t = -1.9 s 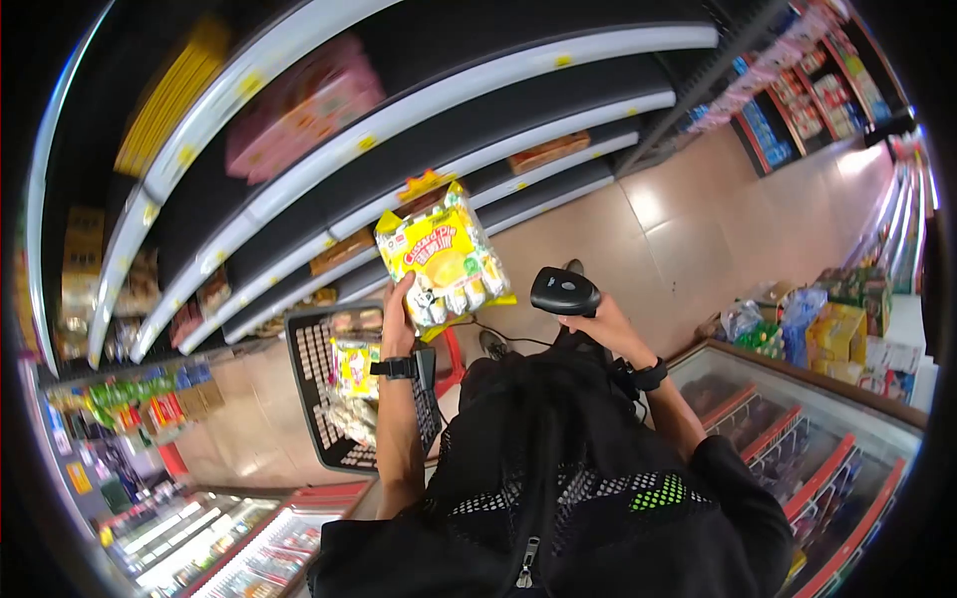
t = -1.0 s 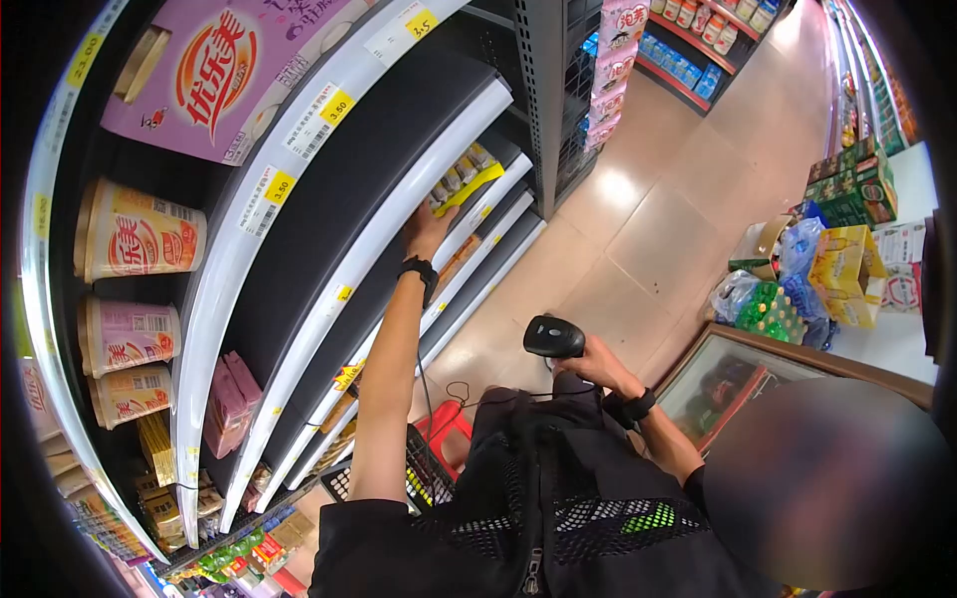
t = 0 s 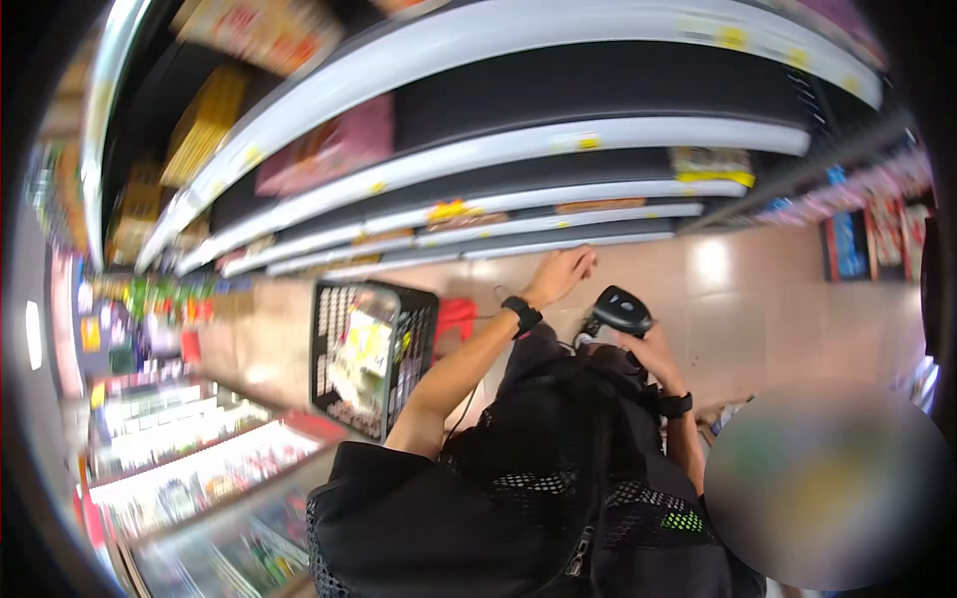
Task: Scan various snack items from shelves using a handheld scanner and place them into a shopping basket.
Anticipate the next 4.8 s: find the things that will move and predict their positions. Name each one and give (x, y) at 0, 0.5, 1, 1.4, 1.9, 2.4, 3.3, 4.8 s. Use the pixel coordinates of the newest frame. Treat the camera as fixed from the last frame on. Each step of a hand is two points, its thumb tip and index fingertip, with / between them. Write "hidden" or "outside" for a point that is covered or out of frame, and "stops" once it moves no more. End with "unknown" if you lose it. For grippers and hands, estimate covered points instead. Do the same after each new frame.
black handheld barcode scanner: (622, 312) (506, 321) (447, 353) (398, 338) (328, 329) (324, 330) (616, 336) (554, 303)
yellow and white snack bag: (366, 341) (363, 338) (373, 336) (360, 333) (319, 342) (329, 325) (589, 206) (713, 151)
left hand: (589, 257)/(592, 253) (364, 350)/(358, 355) (380, 354)/(385, 364) (358, 350)/(362, 356) (320, 368)/(326, 356) (322, 355)/(333, 333) (550, 216)/(551, 203) (478, 278)/(479, 280)
right hand: (615, 336)/(616, 326) (511, 344)/(506, 318) (448, 372)/(452, 349) (396, 354)/(404, 335) (332, 343)/(338, 342) (327, 349)/(329, 339) (602, 361)/(605, 348) (549, 330)/(550, 330)

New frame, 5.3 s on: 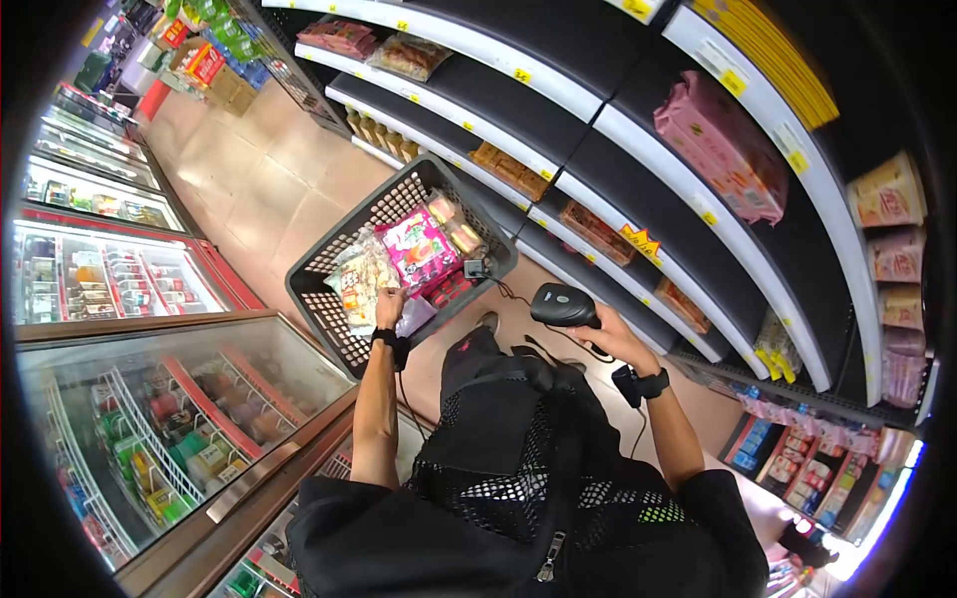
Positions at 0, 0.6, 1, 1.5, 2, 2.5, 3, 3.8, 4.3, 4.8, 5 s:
black handheld barcode scanner: (564, 306) (631, 359) (605, 350) (563, 285) (537, 283) (610, 309) (719, 417) (733, 464) (720, 447) (666, 386) (625, 355)
bright pink snack bag: (419, 248) (425, 245) (430, 235) (429, 222) (417, 246) (499, 250) (693, 298) (745, 313) stops
left hand: (402, 287)/(400, 295) (416, 257)/(419, 268) (414, 241)/(426, 259) (401, 259)/(409, 258) (409, 296)/(417, 275) (462, 296)/(471, 271) (656, 314)/(656, 295) (739, 303)/(736, 277) (722, 286)/(713, 289) (524, 274)/(526, 281) (437, 267)/(436, 268)
right hand: (569, 331)/(565, 312) (622, 380)/(624, 362) (598, 370)/(596, 364) (564, 305)/(557, 306) (541, 308)/(534, 309) (608, 331)/(600, 330) (712, 430)/(702, 428) (724, 475)/(716, 479) (712, 461)/(706, 460) (662, 406)/(658, 398) (622, 376)/(618, 368)

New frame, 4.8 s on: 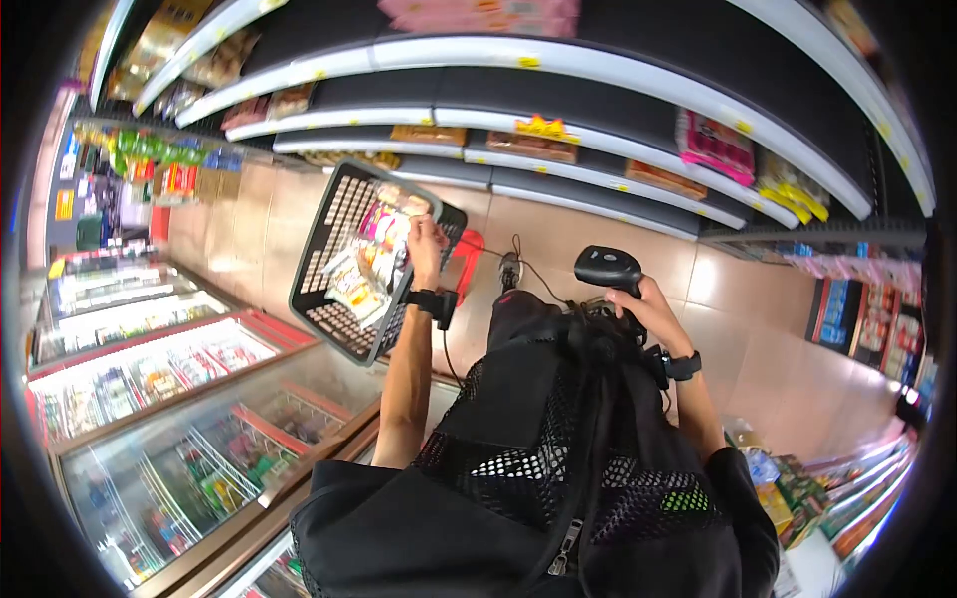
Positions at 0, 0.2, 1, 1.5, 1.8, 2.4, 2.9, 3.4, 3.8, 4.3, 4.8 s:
black handheld barcode scanner: (609, 269) (528, 251) (491, 228) (477, 221) (458, 210) (416, 194) (386, 192) (474, 191) (583, 219) (665, 242) (686, 239)
bright pink snack bag: (386, 227) (386, 227) (386, 227) (387, 227) (368, 221) (363, 190) (370, 189) (378, 205) (462, 126) (585, 130) (566, 116)
left hand: (426, 217)/(434, 221) (378, 243)/(381, 245) (423, 238)/(432, 224) (417, 233)/(418, 230) (380, 231)/(379, 229) (369, 214)/(366, 209) (382, 228)/(377, 222) (362, 205)/(352, 195) (434, 123)/(430, 113) (628, 102)/(631, 90) (628, 136)/(641, 97)
right hand: (609, 295)/(609, 287) (529, 274)/(532, 267) (484, 246)/(496, 247) (469, 237)/(484, 238) (451, 228)/(464, 229) (412, 212)/(425, 211) (383, 208)/(396, 213) (469, 210)/(479, 216) (577, 240)/(578, 239) (660, 264)/(658, 253) (682, 260)/(678, 253)

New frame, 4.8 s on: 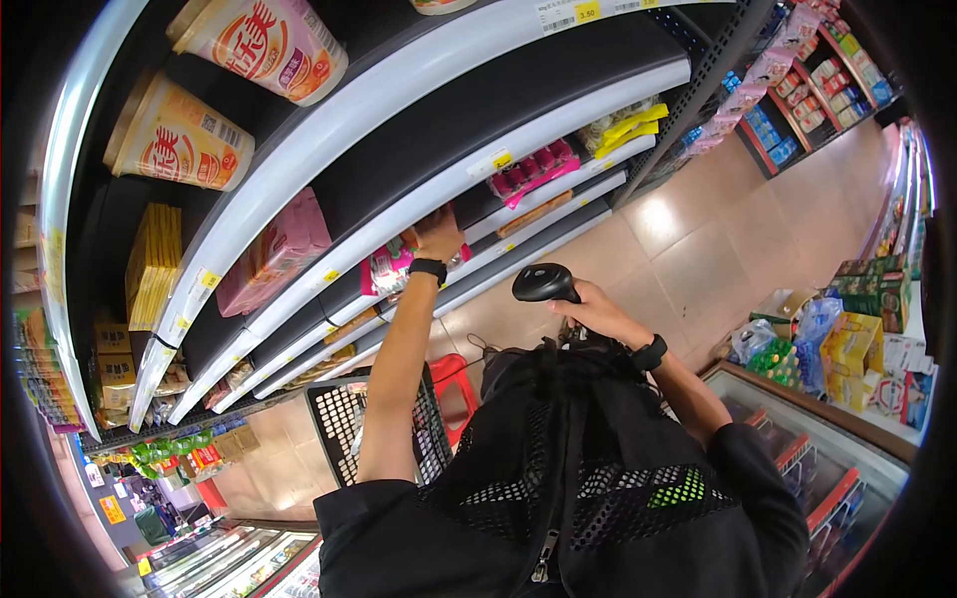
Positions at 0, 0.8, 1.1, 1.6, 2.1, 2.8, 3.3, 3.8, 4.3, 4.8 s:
black handheld barcode scanner: (544, 284) (550, 288) (555, 288) (560, 294) (567, 295) (601, 292) (608, 292) (574, 293) (428, 371) (394, 425)
bright pink snack bag: (401, 263) (434, 229) (441, 225) (444, 221) (424, 227) (534, 163) (526, 164) (528, 153) stops
left hand: (458, 228)/(442, 189) (392, 222)/(388, 221) (384, 220)/(382, 217) (379, 229)/(379, 226) (358, 234)/(363, 230) (476, 161)/(471, 144) (469, 163)/(460, 143) (445, 203)/(438, 194) (401, 442)/(391, 441) (433, 468)/(419, 471)
right hand: (551, 306)/(549, 297) (556, 311)/(554, 302) (562, 310)/(559, 298) (568, 317)/(565, 304) (574, 316)/(571, 303) (604, 314)/(600, 305) (612, 313)/(607, 302) (580, 314)/(574, 299) (440, 384)/(444, 374) (405, 433)/(401, 422)

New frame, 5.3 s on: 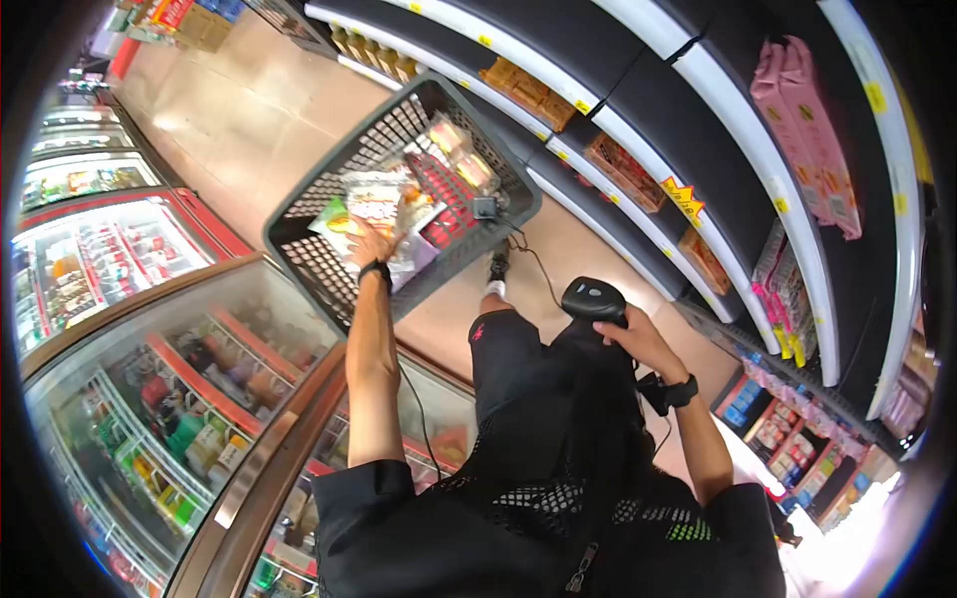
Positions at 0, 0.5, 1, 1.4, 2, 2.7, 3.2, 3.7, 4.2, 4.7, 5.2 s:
black handheld barcode scanner: (594, 302) (607, 311) (663, 391) (683, 398) (677, 406) (696, 414) (691, 427) (686, 400) (678, 359) (656, 325) (645, 312)
clear bag of puffed rice sticks: (374, 205) (374, 209) (493, 278) (585, 264) (615, 290) (630, 284) (662, 130) outside outside outside outside
left hand: (403, 232)/(349, 213) (384, 233)/(346, 223) (497, 344)/(501, 321) (576, 325)/(586, 288) (600, 344)/(613, 302) (622, 297)/(622, 265) (687, 194)/(625, 56) (719, 27)/outside (762, 11)/outside outside (485, 89)/(480, 71)
right hand: (596, 323)/(596, 306) (612, 339)/(608, 316) (665, 426)/(654, 385) (679, 429)/(678, 387) (669, 432)/(671, 401) (688, 440)/(689, 410) (686, 449)/(688, 419) (678, 426)/(678, 396) (668, 387)/(668, 359) (647, 354)/(645, 331) (641, 339)/(639, 315)

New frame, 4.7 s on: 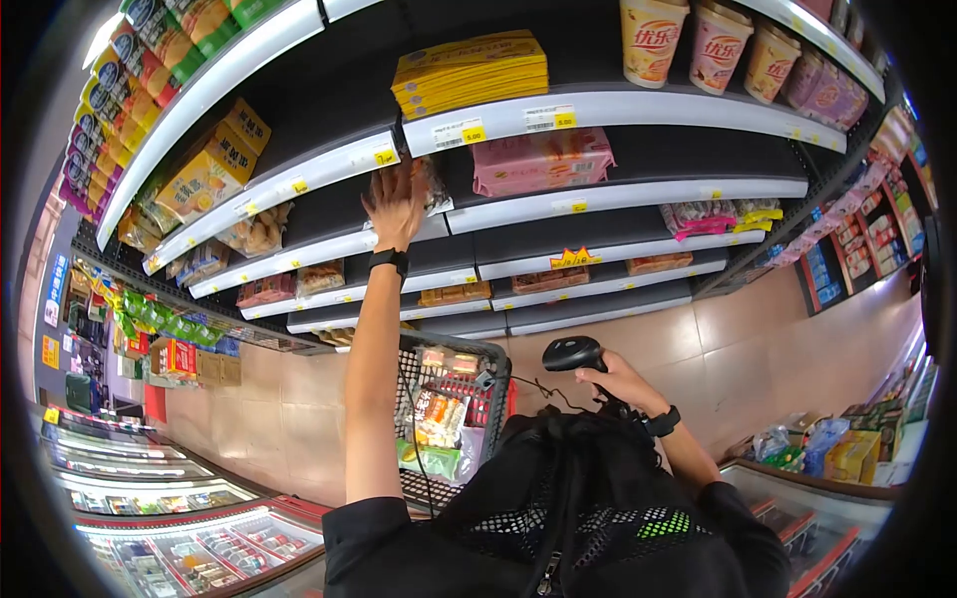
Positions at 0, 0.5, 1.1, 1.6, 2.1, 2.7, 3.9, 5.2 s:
black handheld barcode scanner: (573, 354) (568, 354) (577, 362) (571, 370) (593, 380) (540, 364) (462, 365) (565, 296)
clear bag of puffed rice sticks: (438, 417) (438, 417) (438, 417) (438, 417) (433, 414) (434, 404) (397, 383) (301, 232)
left hand: (425, 180)/(404, 155) (397, 329)/(391, 321) (456, 436)/(455, 438) (448, 423)/(446, 424) (471, 414)/(462, 402) (422, 421)/(417, 414) (431, 413)/(404, 415) (335, 246)/(303, 244)
right hand: (580, 374)/(575, 363) (576, 370)/(573, 358) (583, 378)/(584, 364) (575, 385)/(578, 370) (596, 393)/(602, 382) (547, 376)/(547, 368) (474, 383)/(478, 379) (575, 319)/(571, 318)

